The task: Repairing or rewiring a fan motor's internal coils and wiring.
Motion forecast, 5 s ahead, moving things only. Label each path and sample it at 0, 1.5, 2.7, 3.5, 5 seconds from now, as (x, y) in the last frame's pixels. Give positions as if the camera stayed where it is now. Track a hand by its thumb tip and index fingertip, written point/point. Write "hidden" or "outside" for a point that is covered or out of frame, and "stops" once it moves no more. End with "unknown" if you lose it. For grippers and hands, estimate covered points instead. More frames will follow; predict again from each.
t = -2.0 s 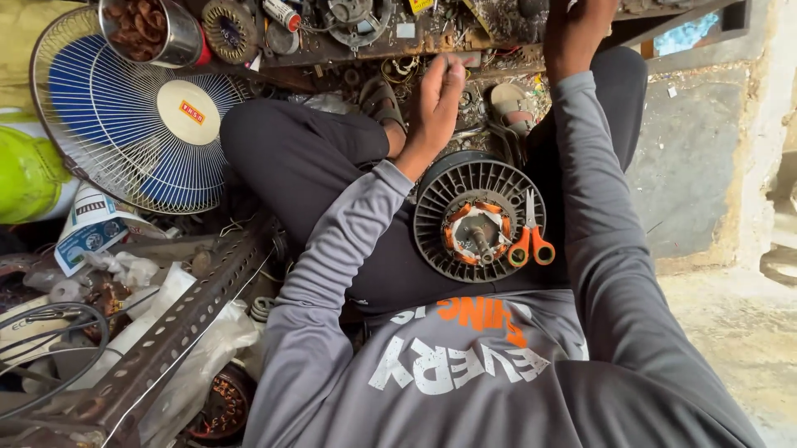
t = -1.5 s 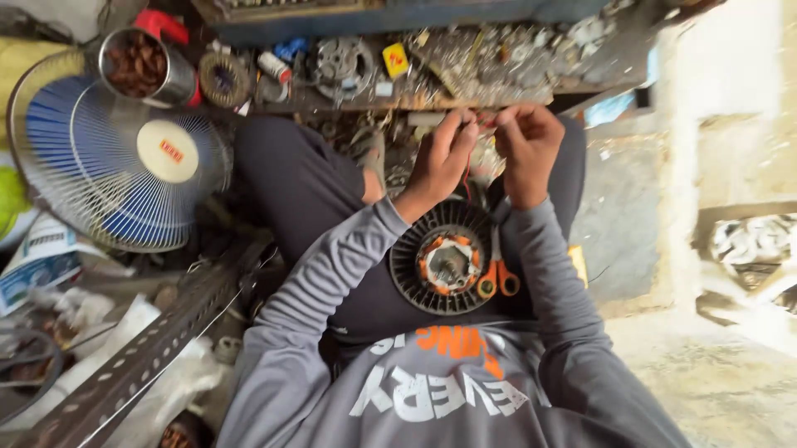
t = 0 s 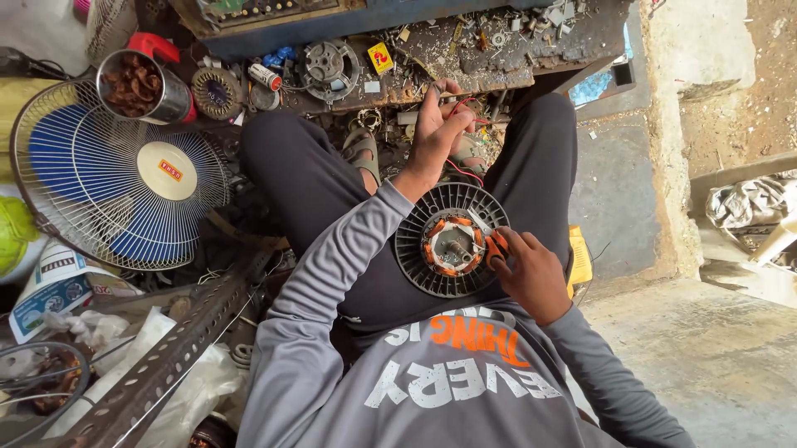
orange-handled scissors: (491, 236) (494, 169) (509, 171) (495, 228) (498, 232)
red and black wire: (473, 134) (481, 133) (476, 142) (456, 165) (490, 155)
left hand: (466, 115)/(459, 89) (485, 129)/(485, 126) (485, 133)/(489, 137) (460, 128)/(462, 141) (490, 147)/(487, 149)
right hand: (493, 261)/(499, 229) (489, 187)/(493, 160) (526, 177)/(526, 155) (500, 249)/(502, 225) (494, 147)/(495, 144)

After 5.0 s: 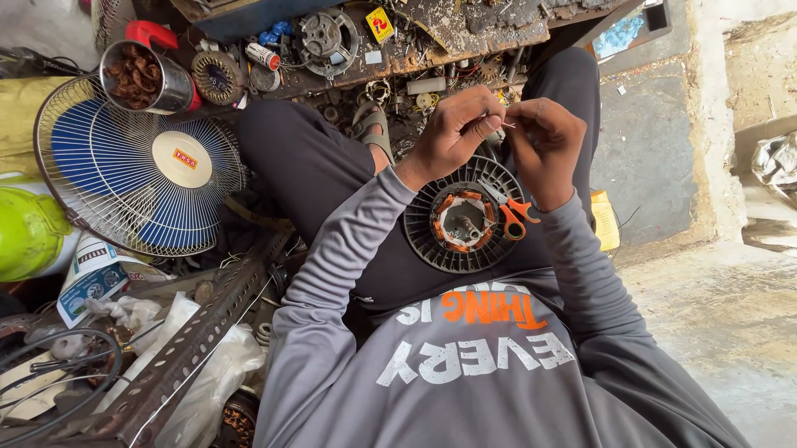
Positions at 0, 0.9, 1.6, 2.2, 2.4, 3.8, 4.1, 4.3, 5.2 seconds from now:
orange-handled scissors: (509, 208) (509, 208) (509, 208) (509, 205) (509, 206) (514, 151) (518, 155) (573, 133) (512, 218)
red and black wire: (501, 127) (500, 123) (490, 118) (478, 121) (482, 111) (474, 124) (474, 122) (464, 127) (484, 124)
left hand: (499, 119)/(497, 120) (498, 115)/(499, 105) (488, 109)/(494, 86) (473, 99)/(475, 84) (473, 102)/(474, 92) (485, 115)/(487, 89) (490, 112)/(491, 88) (479, 113)/(480, 90) (478, 110)/(479, 98)
right hand: (505, 117)/(506, 115) (506, 112)/(507, 112) (497, 110)/(497, 110) (519, 229)/(521, 200) (513, 225)/(517, 196) (514, 175)/(515, 146) (521, 160)/(522, 145) (554, 152)/(558, 140) (482, 145)/(493, 120)

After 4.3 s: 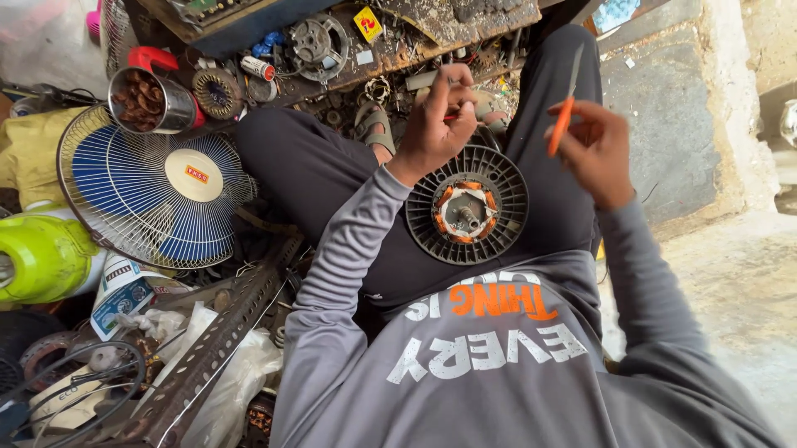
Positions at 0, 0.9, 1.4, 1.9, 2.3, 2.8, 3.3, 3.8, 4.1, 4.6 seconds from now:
orange-handled scissors: (565, 109) (508, 199) stops
red and black wire: (455, 116) (473, 111) (479, 112) (486, 114) (481, 119) (472, 130) (475, 131) (486, 127) stops
left hand: (469, 100)/(466, 77) (467, 97)/(467, 85) (471, 103)/(470, 92) (478, 106)/(479, 95) (474, 113)/(476, 99) (474, 114)/(461, 91) (483, 121)/(466, 105) (483, 121)/(466, 98) (488, 122)/(473, 103) (490, 118)/(473, 102)
right hand: (551, 132)/(554, 120) (473, 131)/(480, 105) (488, 119)/(488, 111) (491, 116)/(492, 108) (485, 118)/(488, 111) (484, 122)/(485, 114) (484, 147)/(494, 111) (492, 125)/(495, 118) (497, 124)/(496, 130) (499, 128)/(501, 117)

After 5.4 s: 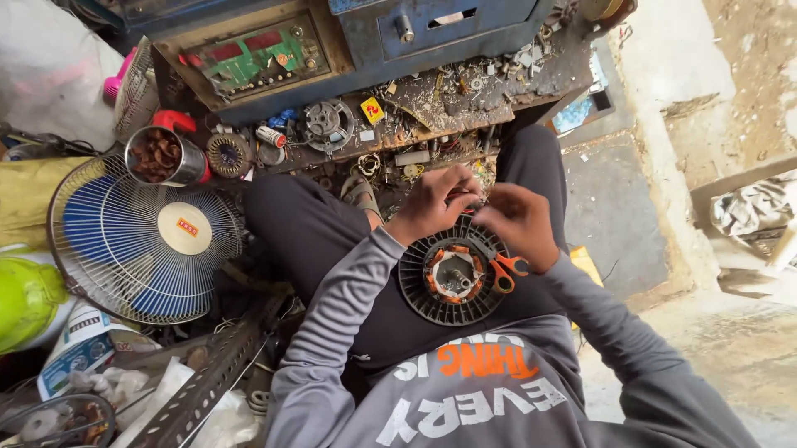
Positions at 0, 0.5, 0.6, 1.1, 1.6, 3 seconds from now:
red and black wire: (474, 207) (472, 203) (473, 205) (471, 186) (449, 202) (441, 227)
left hand: (480, 200)/(470, 184) (478, 196)/(469, 180) (479, 196)/(467, 180) (475, 180)/(456, 168) (428, 201)/(421, 199) (451, 267)/(444, 253)
right hand: (480, 212)/(485, 197) (486, 201)/(491, 196) (490, 197)/(492, 193) (469, 192)/(464, 186) (468, 191)/(468, 194) (459, 250)/(453, 252)

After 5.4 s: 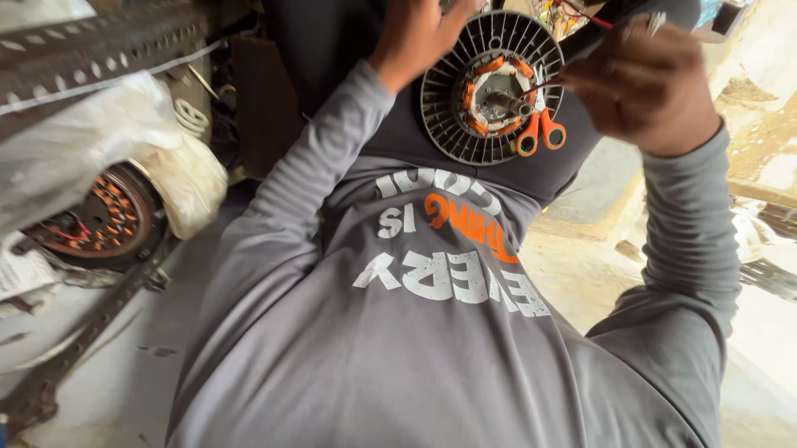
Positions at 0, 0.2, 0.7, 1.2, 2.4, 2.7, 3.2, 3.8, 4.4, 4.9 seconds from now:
red and black wire: (590, 20) (576, 26) (565, 45) (565, 46) (564, 43) (567, 50) (548, 63) (552, 50) stops
left hand: (477, 2)/outside (474, 77)/(475, 65) (498, 88)/(507, 75) (511, 106)/(518, 81) (475, 85)/(478, 73) (488, 88)/(492, 74) (522, 104)/(519, 95) (517, 110)/(523, 89) (516, 103)/(518, 95) (497, 92)/(514, 75)
right hand: (578, 78)/(567, 78) (565, 72)/(568, 70) (570, 102)/(548, 90) (549, 113)/(547, 89) (548, 104)/(538, 82) (544, 117)/(539, 99) (536, 107)/(531, 85) (534, 117)/(521, 93) (520, 112)/(528, 97) (534, 116)/(527, 94)

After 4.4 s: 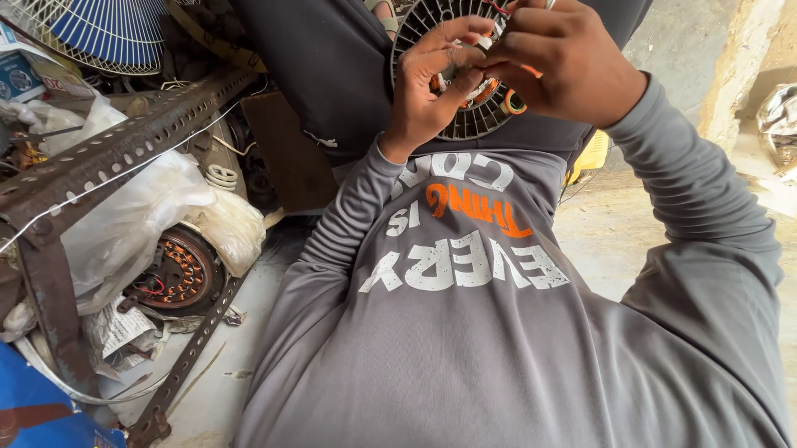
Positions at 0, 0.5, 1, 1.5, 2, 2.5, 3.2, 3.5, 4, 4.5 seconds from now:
red and black wire: (498, 11) (502, 13) (505, 23) (494, 30) (498, 37) (504, 35) (508, 29) (507, 22) (518, 23) (507, 9)
left hand: (484, 73)/(487, 64) (463, 69)/(481, 46) (458, 70)/(478, 53) (462, 68)/(480, 55) (465, 69)/(483, 61) (472, 77)/(488, 56) (487, 84)/(492, 64) stops
right hand: (493, 79)/(493, 63) (508, 79)/(490, 61) (508, 80)/(493, 69) (509, 78)/(500, 78) (512, 95)/(488, 81) (511, 82)/(496, 68) (509, 91)/(511, 68) (508, 84)/(503, 75) (507, 80)/(508, 66) (506, 99)/(487, 79)

